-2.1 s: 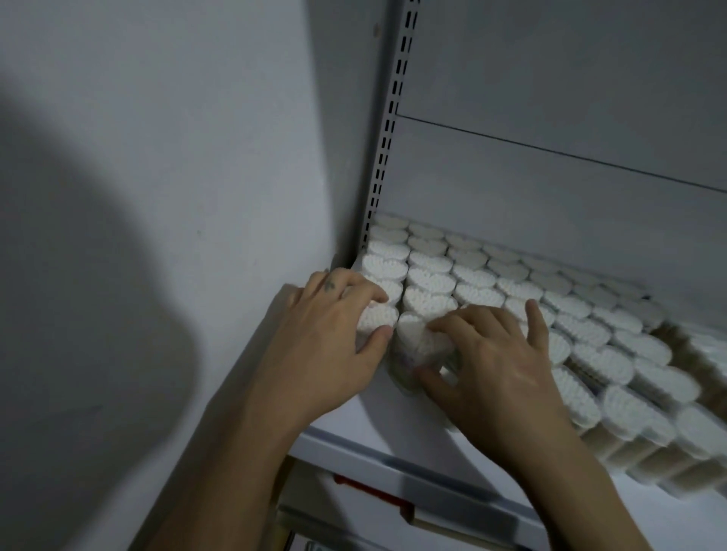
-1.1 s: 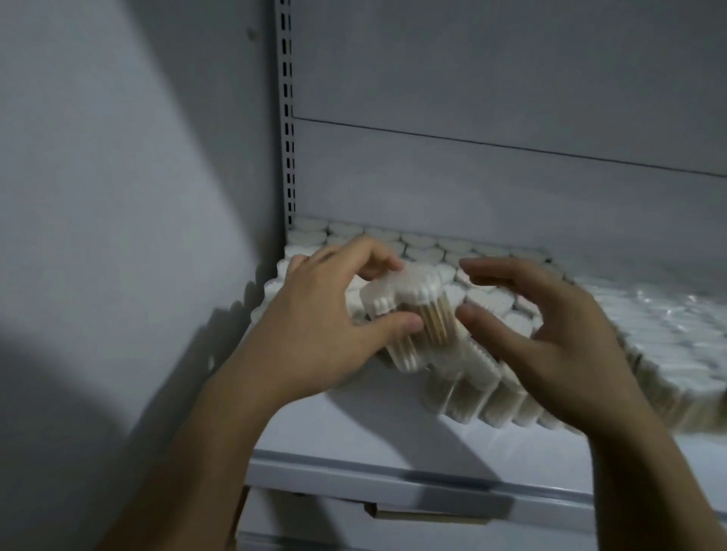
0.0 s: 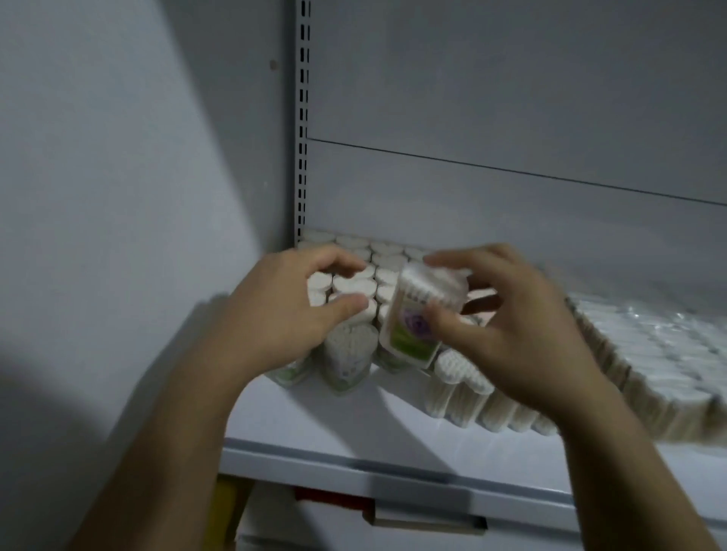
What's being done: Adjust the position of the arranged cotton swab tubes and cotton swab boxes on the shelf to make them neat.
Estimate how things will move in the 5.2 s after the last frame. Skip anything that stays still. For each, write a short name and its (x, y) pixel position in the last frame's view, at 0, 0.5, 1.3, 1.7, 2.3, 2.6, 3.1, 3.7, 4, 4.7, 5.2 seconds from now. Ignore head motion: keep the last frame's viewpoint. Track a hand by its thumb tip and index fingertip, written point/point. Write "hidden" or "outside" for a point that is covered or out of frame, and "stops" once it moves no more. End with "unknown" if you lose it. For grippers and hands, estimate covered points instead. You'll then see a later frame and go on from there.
heart-shaped cotton swab tube: (420, 315) (389, 370) (392, 361) (408, 366) (433, 375) (446, 379) stops
heart-shaped cotton swab tube: (458, 389) hidden hidden (477, 394) (521, 406) (634, 382) (602, 366) (532, 402) (518, 392) (617, 417) outside
heart-shaped cotton swab tube: (508, 409) (508, 409) (508, 409) (508, 409) (508, 409) (508, 409) (508, 409) (508, 409) (508, 409) (549, 405) (631, 352)
left hand: (369, 296)/(369, 270) (362, 351)/(353, 329) (363, 349)/(359, 322) (473, 378)/(465, 338) (481, 382)/(498, 347) (511, 348)/(537, 314) (548, 323)/(506, 308) (491, 391)/(497, 367) (480, 384)/(480, 359) (560, 385)/(553, 350) (604, 336)/(611, 306)
right hand: (428, 309)/(420, 258) (388, 379)/(409, 365) (402, 379)/(410, 340) (517, 375)/(511, 339) (542, 390)/(525, 354) (605, 347)/(530, 311) (502, 382)/(517, 314) (581, 407)/(560, 363) (573, 406)/(557, 359) (599, 408)/(585, 375) (640, 370)/(621, 333)

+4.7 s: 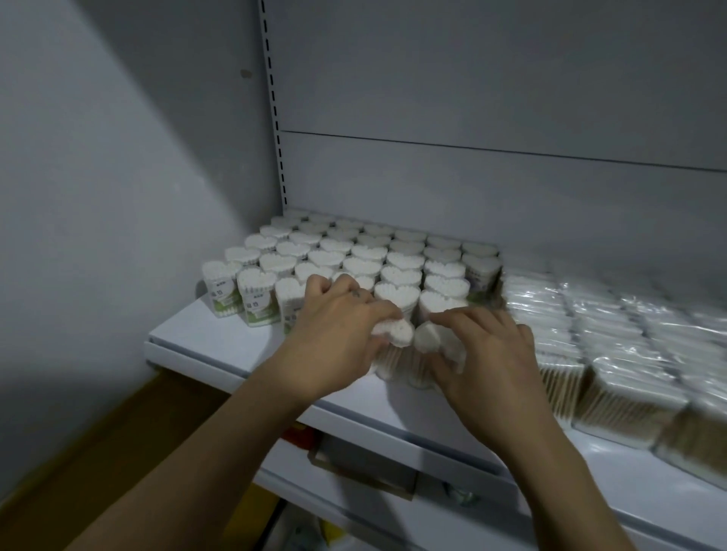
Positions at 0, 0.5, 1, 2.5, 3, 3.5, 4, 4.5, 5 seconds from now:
heart-shaped cotton swab tube: (392, 347) (408, 285) (380, 311) hidden (388, 337) stops
heart-shaped cotton swab tube: (436, 352) (436, 352) (436, 352) (444, 358) (459, 311) (452, 341) (445, 360) (434, 350) (434, 345)
left hand: (397, 328)/(407, 301) (374, 266)/(393, 244) (397, 306)/(396, 275) (451, 348)/(453, 308) (441, 292)/(463, 267) (464, 348)/(459, 314) (400, 342)/(406, 305) (386, 337)/(393, 323) (402, 333)/(403, 309)
right hand: (431, 352)/(429, 324) (405, 299)/(408, 271) (393, 341)/(404, 320) (448, 371)/(458, 328) (495, 323)/(482, 280) (420, 367)/(462, 313) (418, 391)/(462, 325) (440, 378)/(448, 337) (433, 374)/(447, 324)

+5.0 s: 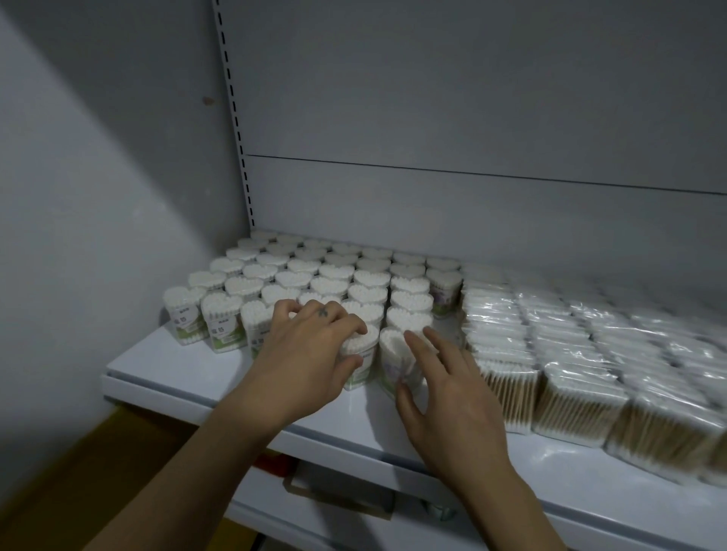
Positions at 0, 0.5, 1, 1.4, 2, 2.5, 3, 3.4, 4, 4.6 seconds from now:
flat wrapped cotton swab box: (507, 395) (507, 395) (507, 395) (498, 396) (498, 420) (497, 401) (510, 396) stops
flat wrapped cotton swab box: (577, 407) (577, 407) (577, 407) (577, 407) (577, 407) (577, 407) (578, 413) (616, 391) (613, 385) (575, 407)
left hand: (367, 351)/(368, 327) (454, 377)/(450, 354) (493, 423)/(479, 410) (491, 419)/(478, 380) (486, 415)/(477, 386) (485, 393)/(474, 382) (495, 392)/(469, 381) (504, 392)/(476, 378) (599, 395)/(582, 353) (501, 412)/(495, 385)
right hand: (400, 389)/(410, 339) (503, 406)/(514, 361) (525, 443)/(532, 419) (517, 440)/(528, 416) (510, 447)/(502, 460) (598, 441)/(603, 412) (591, 404)/(577, 364) (626, 367)/(623, 331) (623, 366)/(614, 334) (575, 392)/(576, 366)

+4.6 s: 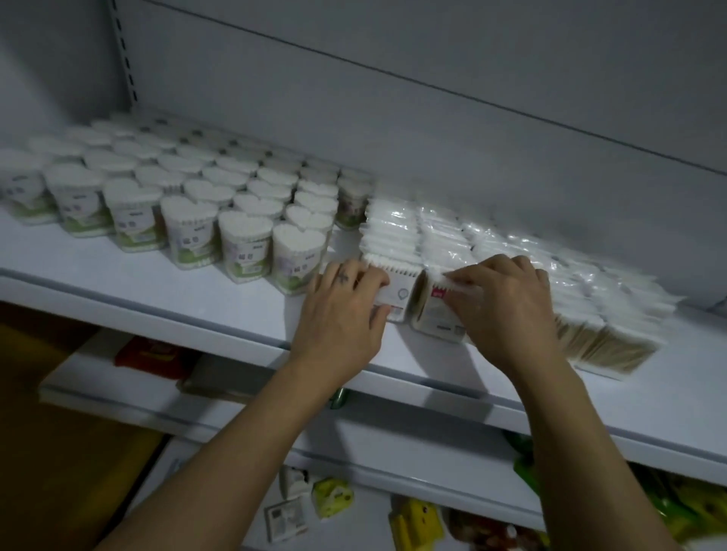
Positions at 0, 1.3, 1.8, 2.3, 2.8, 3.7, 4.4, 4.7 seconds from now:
flat wrapped cotton swab box: (443, 304) hidden hidden (463, 318) stops
flat wrapped cotton swab box: hidden (592, 298) (603, 295) (528, 334) (507, 324) (528, 329) stops
flat wrapped cotton swab box: (575, 334) (575, 334) (575, 334) hidden hidden (580, 345) (600, 343) (638, 344)
left hand: (382, 308)/(379, 283) (504, 303)/(488, 303) (559, 294)/(586, 276) (462, 320)/(466, 282) (479, 313)/(480, 287) (535, 298)/(524, 290) (529, 300)/(517, 293) (523, 316)/(516, 289)
right hand: (445, 291)/(451, 271) (588, 273)/(595, 250) (594, 290)/(607, 235) (523, 320)/(527, 297) (511, 315)/(521, 291) (571, 324)/(571, 307) (574, 329)/(571, 305) (604, 318)/(606, 304)

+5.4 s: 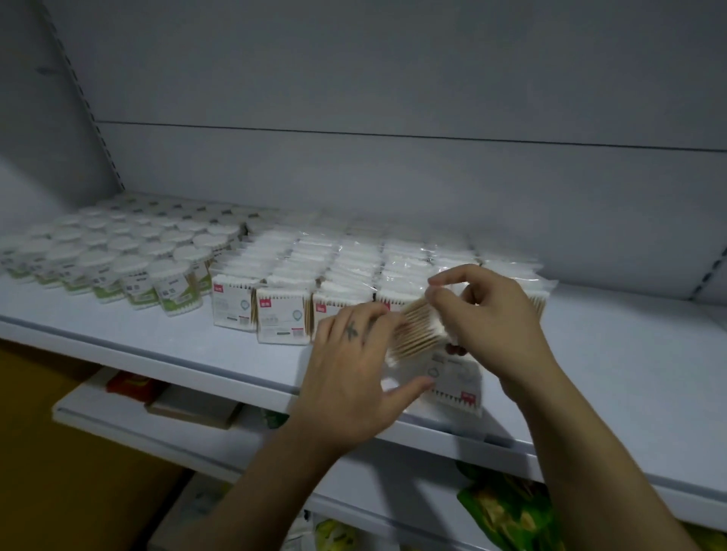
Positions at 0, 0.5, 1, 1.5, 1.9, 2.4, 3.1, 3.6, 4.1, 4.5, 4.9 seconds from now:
flat wrapped cotton swab box: (418, 331) (395, 314) (396, 331) (404, 333) stops
flat wrapped cotton swab box: (453, 383) (453, 383) (453, 383) (446, 387) (490, 359) (481, 349) (463, 343) (470, 346) stops
flat wrapped cotton swab box: (534, 303) (534, 303) (534, 303) (534, 303) (534, 303) (534, 303) (534, 303) (534, 303) (513, 313) (526, 315) (616, 275)
left hand: (430, 370)/(402, 318) (394, 330)/(378, 295) (353, 340)/(352, 309) (402, 357)/(398, 335) (463, 353)/(458, 314) (468, 346)/(472, 315) (413, 349)/(412, 329) (464, 316)/(461, 295) (529, 281)/(521, 265) (532, 270)/(527, 256) (621, 263)/(604, 247)
right hand: (428, 283)/(426, 282) (408, 307)/(419, 290) (402, 318)/(413, 295) (436, 432)/(446, 368) (507, 349)/(502, 366) (483, 344)/(495, 301) (466, 325)/(476, 317) (544, 303)/(551, 282) (529, 303)/(561, 275) (534, 309)/(551, 293) (622, 263)/(636, 267)

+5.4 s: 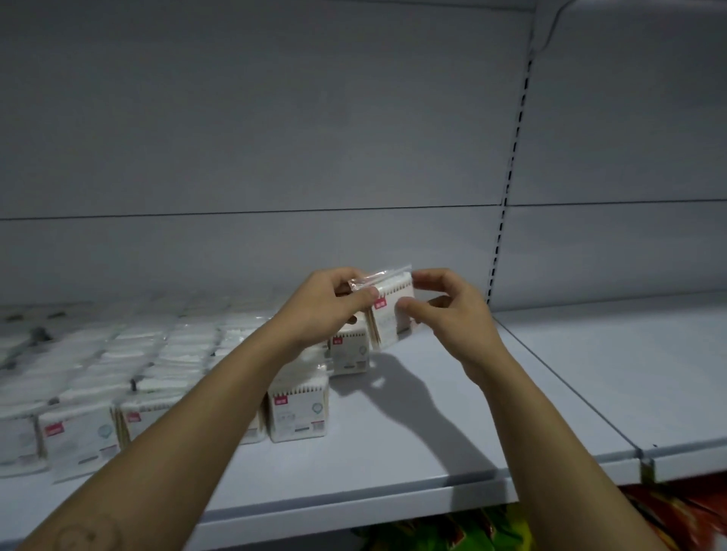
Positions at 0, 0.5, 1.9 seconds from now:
flat wrapped cotton swab box: (389, 307) (370, 348) (348, 362)
left hand: (375, 289)/(380, 287) (356, 313)/(346, 281) (300, 386)/(300, 335)
right hand: (400, 299)/(410, 276) (373, 334)/(384, 325) (361, 342)/(373, 314)

